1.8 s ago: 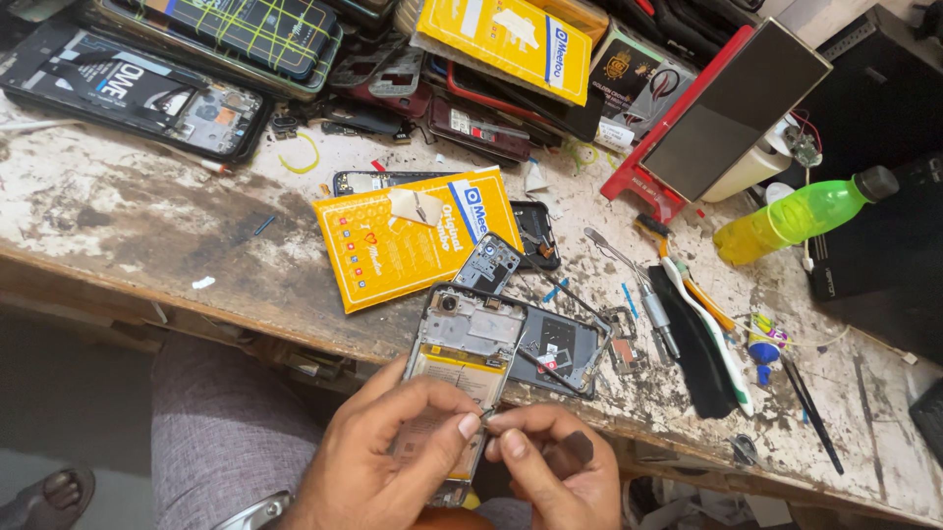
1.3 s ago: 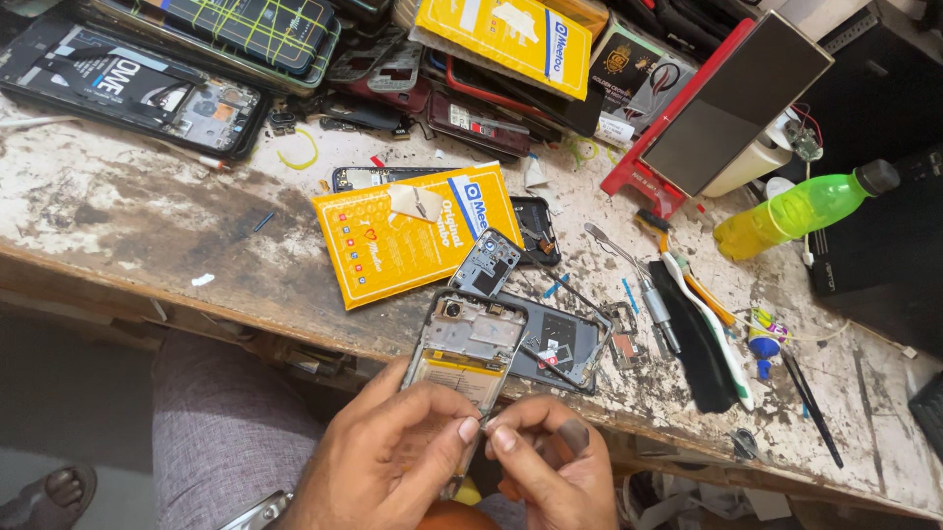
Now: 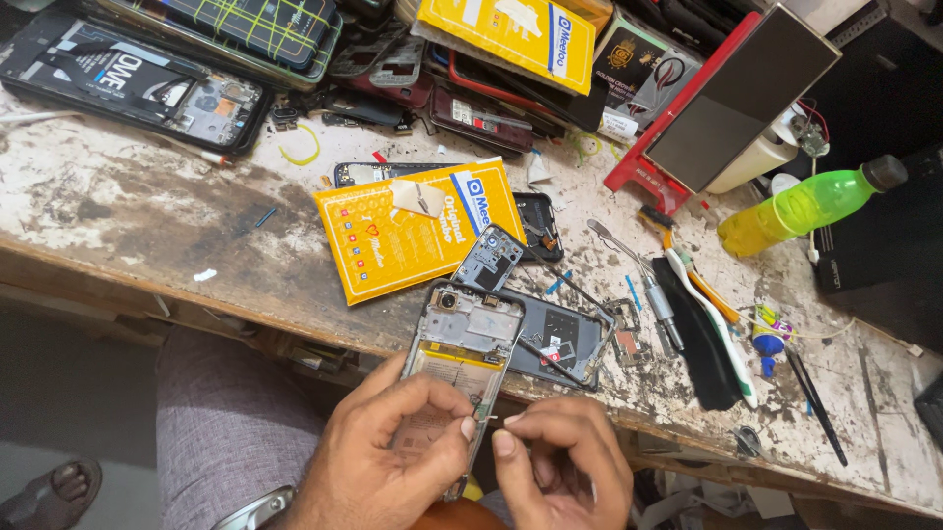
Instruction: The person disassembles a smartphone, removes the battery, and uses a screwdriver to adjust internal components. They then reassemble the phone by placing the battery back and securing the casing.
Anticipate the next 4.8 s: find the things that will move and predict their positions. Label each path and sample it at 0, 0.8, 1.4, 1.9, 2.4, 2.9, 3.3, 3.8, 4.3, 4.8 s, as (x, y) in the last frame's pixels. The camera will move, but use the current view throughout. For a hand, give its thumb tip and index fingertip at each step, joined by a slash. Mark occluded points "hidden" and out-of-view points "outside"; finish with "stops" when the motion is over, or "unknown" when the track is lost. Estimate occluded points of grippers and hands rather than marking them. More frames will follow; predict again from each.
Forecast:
opened smartphone with exposed battery: (454, 383) (462, 386) (462, 385) (463, 386) (456, 385) (453, 387) (465, 387) (467, 383) (473, 391) (472, 404)
flat metal pry tool: hidden (562, 484) (554, 483) (631, 458) (703, 435) (772, 413) (779, 438) hidden hidden hidden
left hand: (457, 435)/(458, 419) (466, 446)/(463, 431) (464, 449)/(461, 427) (465, 448)/(462, 429) (459, 447)/(458, 424) (452, 437)/(454, 424) (464, 440)/(465, 430) (466, 445)/(468, 433) (475, 451)/(473, 440) (468, 440)/(469, 441)
right hand: (500, 432)/(518, 424) (495, 434)/(498, 425) (491, 434)/(494, 425) (494, 432)/(494, 427) (512, 432)/(514, 430) (723, 376)/(733, 361) (703, 385)/(718, 372) (529, 433)/(532, 407) (508, 432)/(511, 417) (496, 463)/(503, 460)

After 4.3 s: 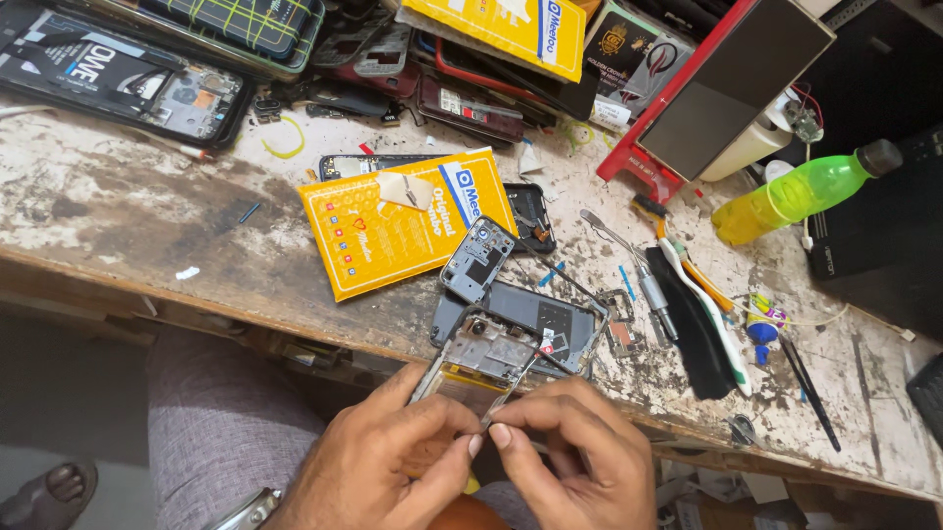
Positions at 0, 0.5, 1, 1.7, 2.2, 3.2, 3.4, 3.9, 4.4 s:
opened smartphone with exposed battery: (467, 390) (466, 404) (465, 408) (484, 441) (470, 461) (478, 470) stops
left hand: (471, 452)/(468, 440) (463, 440)/(464, 441) (456, 444)/(459, 446) (454, 512)/(450, 491) (453, 414)/(448, 401) (476, 429)/(451, 419) (474, 434)/(447, 425) (478, 442)/(459, 420) (474, 445)/(455, 420)
right hand: (504, 431)/(506, 417) (492, 464)/(499, 462) (480, 467)/(479, 463) (533, 411)/(524, 359) (537, 420)/(533, 372) (515, 428)/(524, 385) (512, 427)/(517, 384) (515, 439)/(520, 393) (518, 437)/(518, 393)

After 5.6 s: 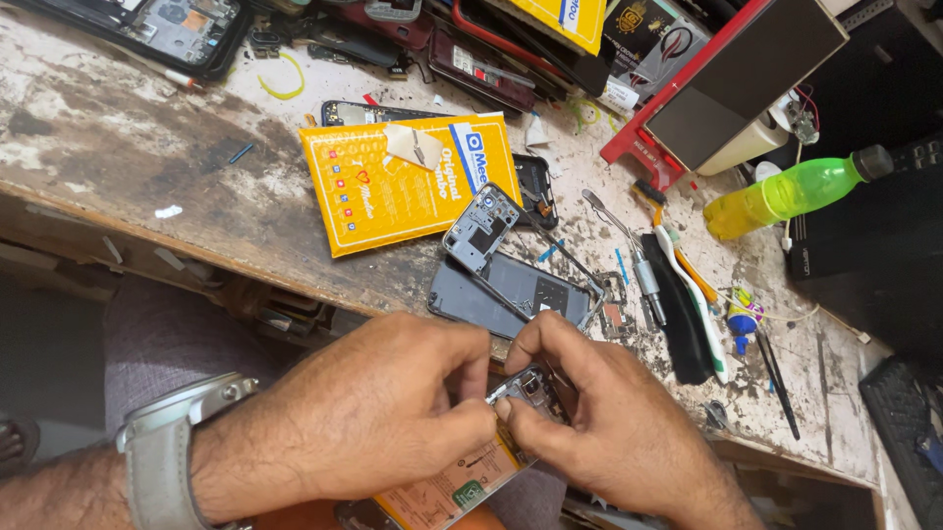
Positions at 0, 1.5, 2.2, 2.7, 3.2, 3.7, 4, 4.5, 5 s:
opened smartphone with exposed battery: (471, 456) (482, 439) (490, 446) (482, 450) (473, 467) stops
left hand: (485, 413)/(460, 402) (458, 432)/(475, 395) (475, 459)/(490, 419) (476, 472)/(493, 421) (475, 432)/(491, 439) (472, 433)/(487, 439) (466, 433)/(482, 443) (469, 418)/(488, 428) (471, 427)/(482, 438)
right hand: (516, 416)/(522, 374) (569, 398)/(559, 362) (521, 417)/(532, 363) (519, 422)/(522, 404) (525, 424)/(525, 406) (519, 424)/(514, 403) (517, 420)/(518, 402) stops

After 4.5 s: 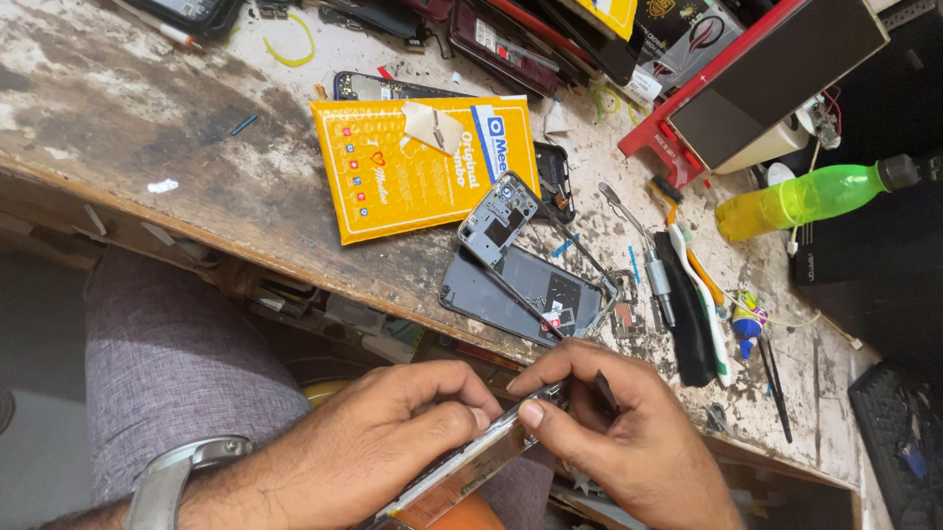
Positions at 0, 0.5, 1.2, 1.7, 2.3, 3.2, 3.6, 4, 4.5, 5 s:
opened smartphone with exposed battery: (471, 467) (472, 468) (469, 466) (470, 463) (479, 447) (477, 453) (478, 460) (484, 465) stops
flat metal pry tool: (606, 392) (606, 391) (593, 391) (588, 386) (587, 376) (573, 373) (570, 385) (568, 399) (565, 417) (557, 406)
left hand: (480, 419)/(497, 429) (481, 427)/(489, 438) (476, 425)/(484, 425) (475, 422)/(485, 422) (478, 414)/(488, 391) (446, 424)/(470, 399) stops
right hand: (527, 418)/(525, 400) (526, 416)/(525, 403) (526, 404)/(516, 401) (516, 404)/(516, 406) (514, 393)/(510, 388) (521, 400)/(497, 385) (517, 418)/(502, 396) (519, 419)/(501, 404) (532, 416)/(514, 388) (527, 419)/(520, 398)

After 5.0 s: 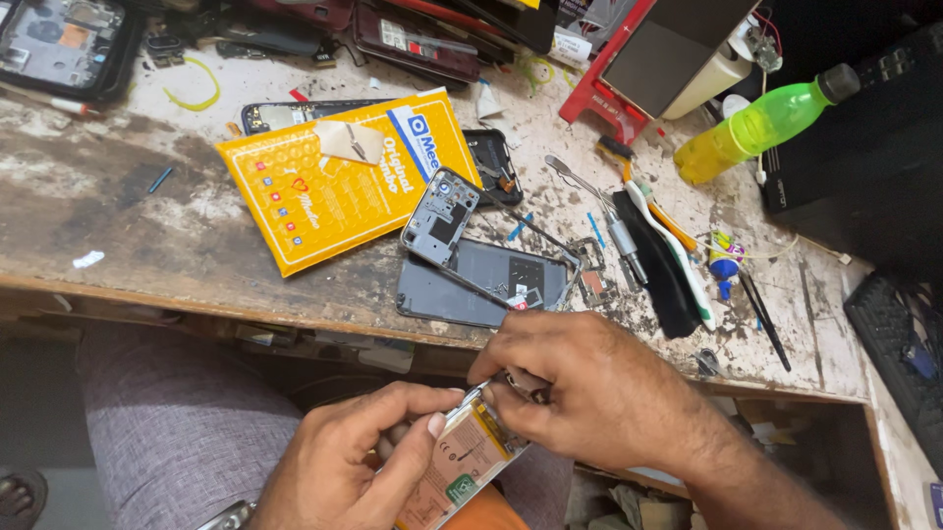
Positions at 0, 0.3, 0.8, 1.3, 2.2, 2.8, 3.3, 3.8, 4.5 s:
opened smartphone with exposed battery: (464, 456) (464, 452) (438, 473) (434, 475) (444, 467) (456, 468) (472, 427) (498, 385) (488, 383)
flat metal pry tool: (528, 383) (542, 377) (568, 368) (569, 395) (569, 449) (560, 464) hidden hidden hidden
left hand: (429, 426)/(454, 395) (430, 427)/(458, 389) (440, 417)/(458, 426) (445, 414)/(478, 425) (457, 507)/(493, 428) (453, 506)/(488, 442) (455, 486)/(490, 402) (479, 450)/(511, 343) (461, 399)/(489, 369)
right hand: (499, 401)/(491, 382) (511, 396)/(481, 359) (505, 398)/(485, 377) (514, 399)/(496, 382) (503, 450)/(485, 426) (509, 456)/(487, 435) (533, 392)/(523, 353) (550, 341)/(543, 293) (533, 358)/(532, 318)

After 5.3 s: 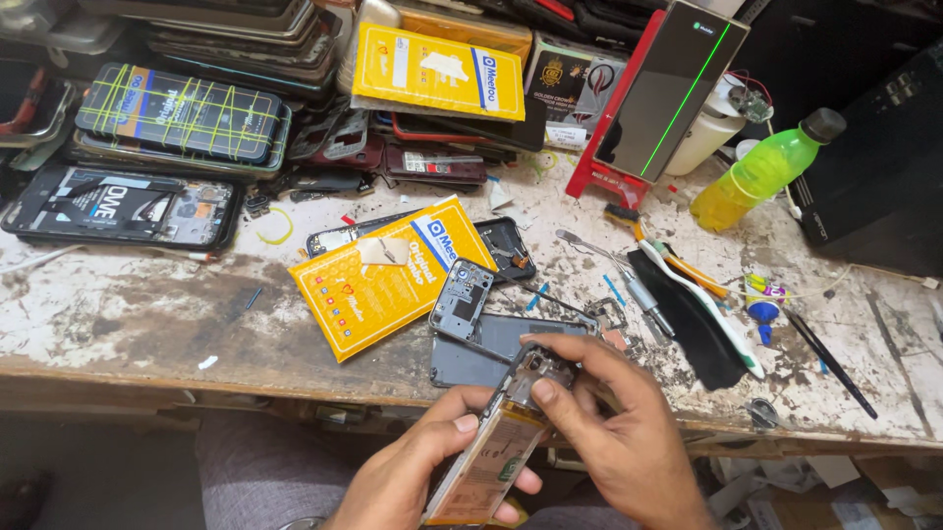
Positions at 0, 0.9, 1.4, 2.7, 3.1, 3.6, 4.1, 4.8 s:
opened smartphone with exposed battery: (497, 442) (485, 455) (482, 466) (386, 395) (402, 404) (404, 428) (432, 430) (464, 447)
flat metal pry tool: hidden hidden hidden (558, 282) (583, 292) stops
small phone board cover with copper patch: (610, 327) (610, 327) (610, 327) (610, 327) (610, 327) (610, 327) (621, 330) (550, 376)
left hand: (464, 423)/(515, 401) (456, 415)/(505, 393) (446, 418)/(506, 407) (447, 430)/(448, 373) (427, 421)/(417, 366) (420, 457)/(411, 379) (434, 453)/(438, 363) (459, 484)/(468, 393)
right hand: (540, 391)/(533, 351) (514, 407)/(508, 354) (503, 416)/(498, 362) (594, 296)/(591, 262) (792, 339)/(804, 314) (594, 361)/(631, 343) (626, 350)/(653, 348) (574, 388)/(587, 368)

